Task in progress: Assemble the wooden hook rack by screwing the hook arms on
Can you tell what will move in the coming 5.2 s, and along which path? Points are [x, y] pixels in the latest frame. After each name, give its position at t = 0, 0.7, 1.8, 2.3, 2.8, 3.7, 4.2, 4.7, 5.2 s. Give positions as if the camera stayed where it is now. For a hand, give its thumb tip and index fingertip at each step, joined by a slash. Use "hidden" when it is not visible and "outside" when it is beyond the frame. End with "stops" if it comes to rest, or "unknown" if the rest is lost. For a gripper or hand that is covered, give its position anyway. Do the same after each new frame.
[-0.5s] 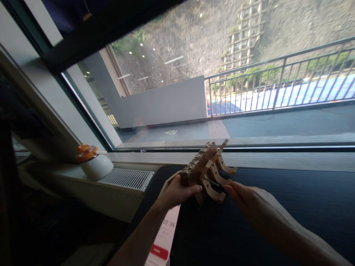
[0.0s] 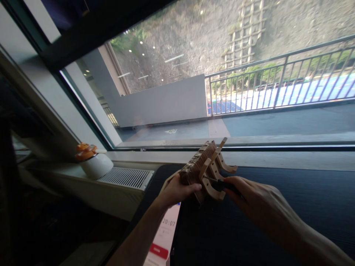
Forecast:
right hand: [230, 188]/[224, 187] [233, 186]/[227, 184] [227, 185]/[228, 193] [233, 188]/[225, 185] [231, 190]/[226, 180] [235, 192]/[228, 185] [229, 184]/[236, 198] [232, 192]/[227, 195] [237, 198]/[225, 186]

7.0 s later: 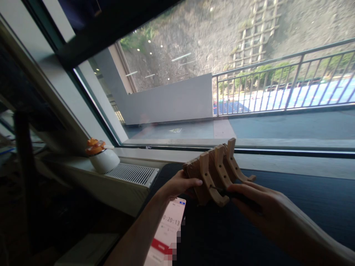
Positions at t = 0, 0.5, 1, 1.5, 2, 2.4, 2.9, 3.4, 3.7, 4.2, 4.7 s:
right hand: [235, 197]/[224, 190] [238, 196]/[224, 189] [238, 196]/[225, 191] [239, 198]/[225, 192] [236, 197]/[226, 194] [242, 198]/[232, 189] [237, 193]/[239, 199] [239, 195]/[241, 200] [239, 195]/[229, 184] [236, 193]/[239, 200] [244, 201]/[232, 195]

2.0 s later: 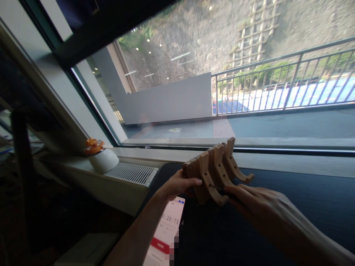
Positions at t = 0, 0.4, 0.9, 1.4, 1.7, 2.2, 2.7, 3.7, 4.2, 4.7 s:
right hand: [234, 195]/[225, 193] [240, 196]/[231, 188] [235, 192]/[237, 198] [237, 193]/[239, 199] [237, 194]/[228, 183] [235, 191]/[237, 198] [243, 199]/[231, 194] [236, 192]/[242, 199] [246, 198]/[228, 192] [235, 195]/[231, 195]

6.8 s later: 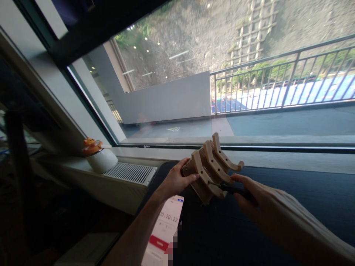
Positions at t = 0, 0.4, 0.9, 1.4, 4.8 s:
wooden hook rack with three hooks: [210, 169] [210, 169] [209, 169] [209, 169] [212, 150]
left hand: [200, 176]/[193, 159] [200, 176]/[195, 160] [199, 176]/[195, 160] [199, 176]/[195, 160] [207, 176]/[192, 159]
right hand: [238, 192]/[229, 182] [236, 187]/[230, 185] [244, 191]/[225, 181] [236, 185]/[230, 181] unknown

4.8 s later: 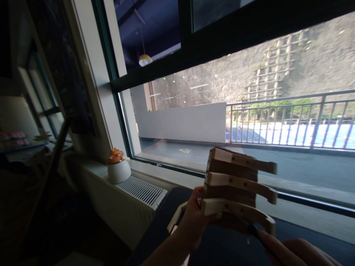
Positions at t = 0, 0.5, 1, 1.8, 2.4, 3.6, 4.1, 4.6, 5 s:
wooden hook rack with three hooks: [233, 188] [231, 190] [228, 194] [225, 197] [225, 197] [221, 192] stops
left hand: [227, 218]/[210, 192] [228, 215]/[211, 196] [226, 212]/[210, 197] [220, 216]/[209, 198] [221, 217]/[209, 198] [214, 212]/[209, 196] stops

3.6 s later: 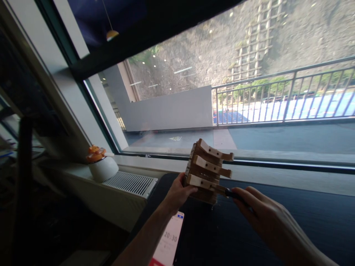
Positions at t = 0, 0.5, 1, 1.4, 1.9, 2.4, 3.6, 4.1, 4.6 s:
wooden hook rack with three hooks: [205, 171] [205, 171] [205, 171] [205, 171] [207, 172] [205, 170] [216, 195] stops
black-handled screwdriver: [232, 195] [232, 196] [231, 196] [230, 196] [233, 197] [231, 194] [239, 193] hidden hidden
curved wooden hook arm: hidden hidden hidden hidden hidden hidden [178, 187] [177, 167] [217, 200]
left hand: [199, 189]/[195, 176] [198, 189]/[194, 176] [198, 189]/[194, 176] [198, 189]/[194, 177] [200, 191]/[195, 176] [198, 189]/[193, 176] [177, 191]/[173, 191] [179, 166]/[181, 168] [204, 201]/[210, 205]
right hand: [237, 198]/[230, 193] [238, 200]/[229, 195] [241, 201]/[226, 195] [246, 202]/[226, 194] [234, 199]/[228, 197] [235, 195]/[235, 202] [242, 192]/[235, 188] unknown

